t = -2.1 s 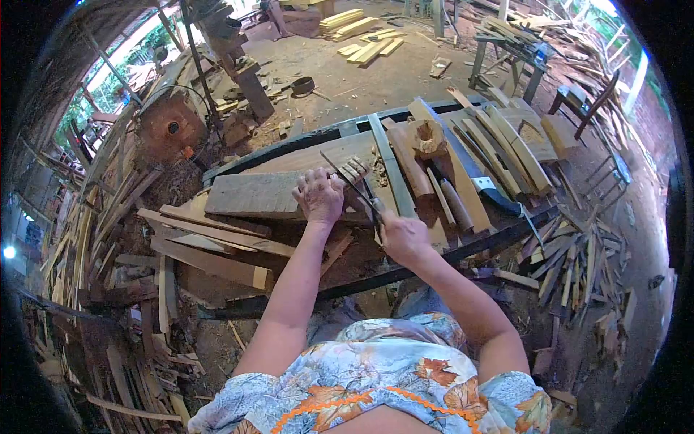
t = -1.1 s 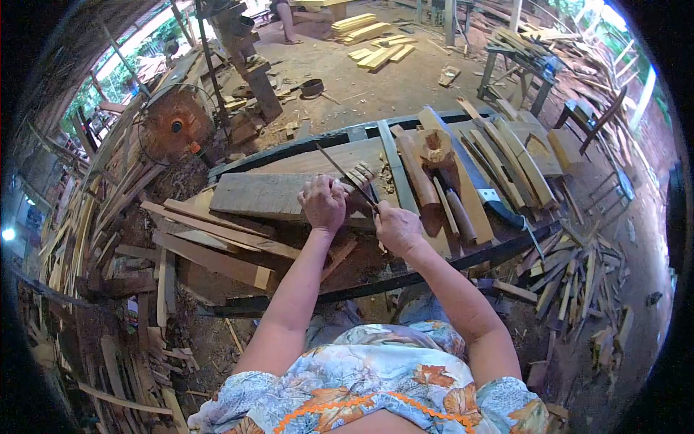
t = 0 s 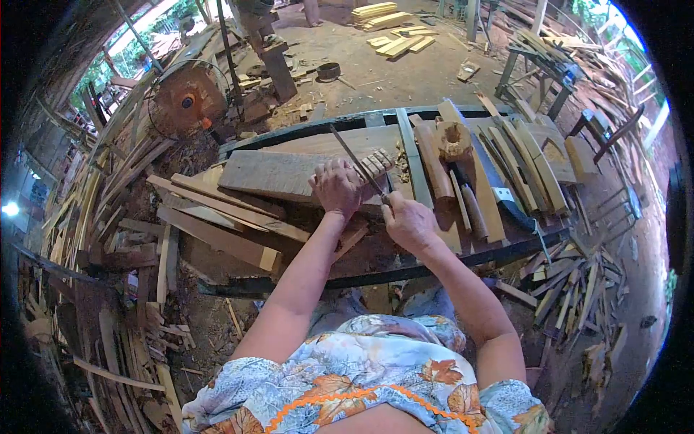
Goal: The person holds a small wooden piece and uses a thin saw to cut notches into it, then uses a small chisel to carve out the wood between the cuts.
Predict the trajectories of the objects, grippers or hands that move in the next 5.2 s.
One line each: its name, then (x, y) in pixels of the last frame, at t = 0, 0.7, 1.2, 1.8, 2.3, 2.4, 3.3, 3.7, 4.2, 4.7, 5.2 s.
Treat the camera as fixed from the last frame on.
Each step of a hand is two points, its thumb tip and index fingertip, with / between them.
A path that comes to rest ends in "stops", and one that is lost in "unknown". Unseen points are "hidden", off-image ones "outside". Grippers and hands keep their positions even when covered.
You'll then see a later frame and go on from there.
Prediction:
long thin saw-like file: (360, 166) (375, 194) (387, 210) (386, 210) (357, 171) (356, 169) (385, 181) (353, 171) (372, 199) (347, 168) (353, 174)
right hand: (383, 205)/(392, 204) (402, 239)/(410, 238) (421, 263)/(426, 258) (416, 260)/(422, 257) (388, 210)/(392, 210) (387, 210)/(391, 210) (421, 241)/(427, 238) (381, 211)/(391, 210) (405, 246)/(412, 244) (379, 208)/(381, 207) (387, 216)/(389, 215)

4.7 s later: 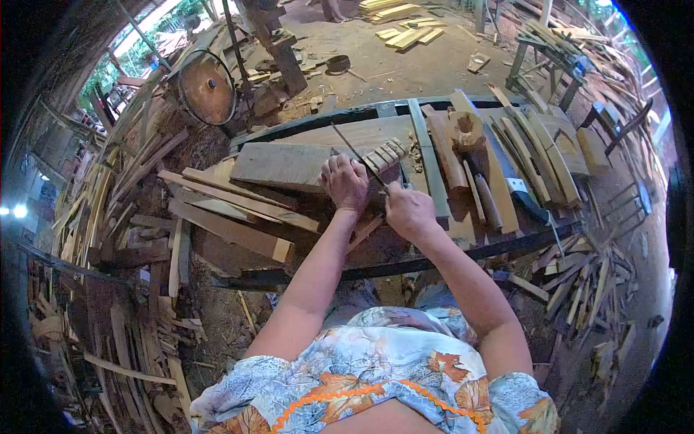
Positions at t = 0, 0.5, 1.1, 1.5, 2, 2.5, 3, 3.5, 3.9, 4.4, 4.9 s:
small notched wooden piece: (380, 157) (381, 157) (379, 159) (381, 161) (393, 150) (362, 165) (370, 166) (381, 167) (381, 173) (379, 167) (383, 165)
long thin saw-like file: (360, 157) (367, 164) (411, 220) (442, 175) (449, 159) (452, 157) (452, 156) (453, 156) (453, 155) (453, 156) (439, 157)
left hand: (354, 163)/(348, 164) (354, 163)/(348, 162) (355, 163)/(350, 163) (359, 155)/(349, 151) (393, 162)/(383, 152) (346, 152)/(371, 161) (361, 167)/(367, 167) (375, 169)/(374, 169) (373, 165)/(372, 168) (378, 181)/(368, 153) (393, 176)/(375, 159)
right hand: (393, 197)/(396, 197) (402, 205)/(403, 205) (456, 274)/(460, 273) (460, 226)/(462, 229) (452, 209)/(453, 218) (455, 207)/(454, 215) (455, 208)/(452, 213) (454, 209)/(454, 216) (455, 207)/(453, 213) (455, 208)/(454, 215) (450, 205)/(452, 209)

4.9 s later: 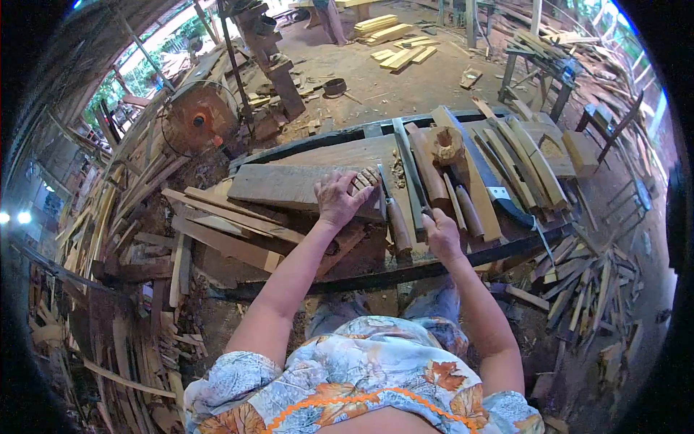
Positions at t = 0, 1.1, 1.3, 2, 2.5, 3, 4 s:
long thin saw-like file: (413, 170) (396, 204) (372, 172) (364, 161) (390, 194) (395, 200) (364, 160)
right hand: (425, 215)/(429, 219) (425, 254)/(430, 251) (394, 208)/(401, 211) (392, 200)/(396, 200) (421, 240)/(427, 241) (424, 250)/(427, 247) (392, 197)/(395, 198)

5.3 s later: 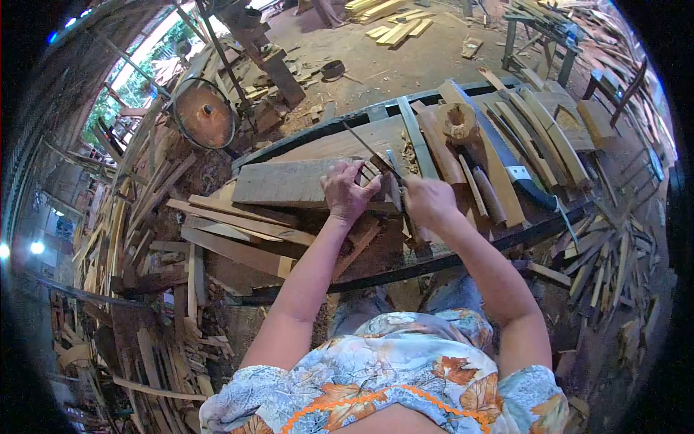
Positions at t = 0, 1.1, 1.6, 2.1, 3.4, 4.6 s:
long thin saw-like file: (374, 153) (408, 192) (389, 169) (362, 143) (380, 158) (392, 177)
right hand: (406, 191)/(413, 191) (441, 243)/(448, 242) (425, 216)/(427, 213) (396, 179)/(399, 179) (415, 206)/(421, 204) (430, 228)/(433, 221)

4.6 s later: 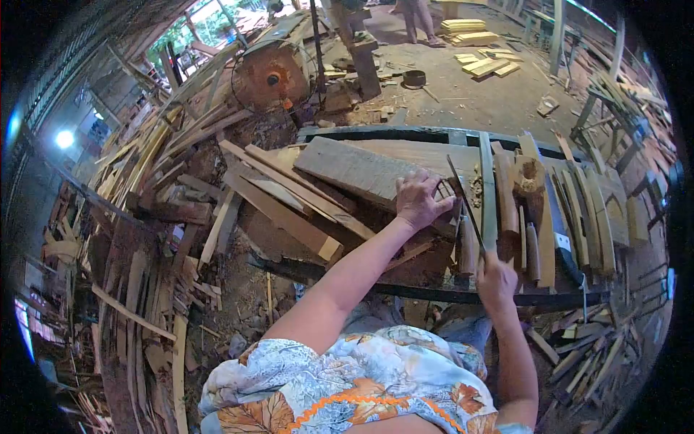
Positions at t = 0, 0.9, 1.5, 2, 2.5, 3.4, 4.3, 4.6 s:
long thin saw-like file: (466, 204) (472, 220) (471, 216) (457, 176) (456, 170) (461, 177) (475, 220) (451, 160)
right hand: (482, 262)/(486, 257) (487, 280)/(491, 278) (485, 275)/(490, 273) (473, 221)/(477, 221) (473, 214)/(474, 216) (475, 229)/(477, 229) (489, 276)/(492, 277) (469, 208)/(469, 207)

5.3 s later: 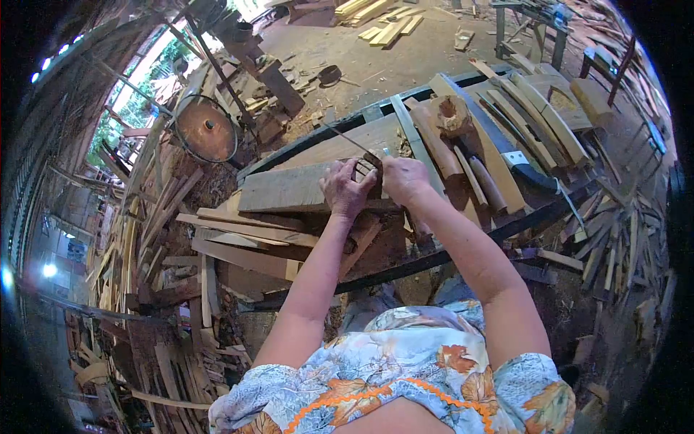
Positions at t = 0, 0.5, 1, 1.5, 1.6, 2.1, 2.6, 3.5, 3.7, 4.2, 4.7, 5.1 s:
long thin saw-like file: (352, 142) (391, 171) (399, 179) (360, 143) (373, 156) (355, 142) (386, 169) (356, 146) (386, 172) (365, 150) (429, 153) (436, 154)
left hand: (376, 174)/(357, 161) (376, 174)/(356, 162) (375, 174)/(356, 163) (376, 175)/(357, 163) (377, 175)/(357, 164) (374, 174)/(356, 162) (375, 174)/(356, 162) (375, 174)/(354, 166) (375, 174)/(353, 161) (376, 176)/(355, 164) (375, 173)/(356, 164) (353, 177)/(352, 169)
right hand: (388, 173)/(392, 172) (432, 214)/(434, 212) (439, 226)/(443, 221) (397, 180)/(400, 177) (416, 201)/(417, 197) (392, 175)/(394, 173) (428, 209)/(432, 207) (388, 174)/(396, 173) (424, 217)/(428, 210) (399, 185)/(406, 184) (446, 206)/(453, 208) (453, 203)/(453, 212)

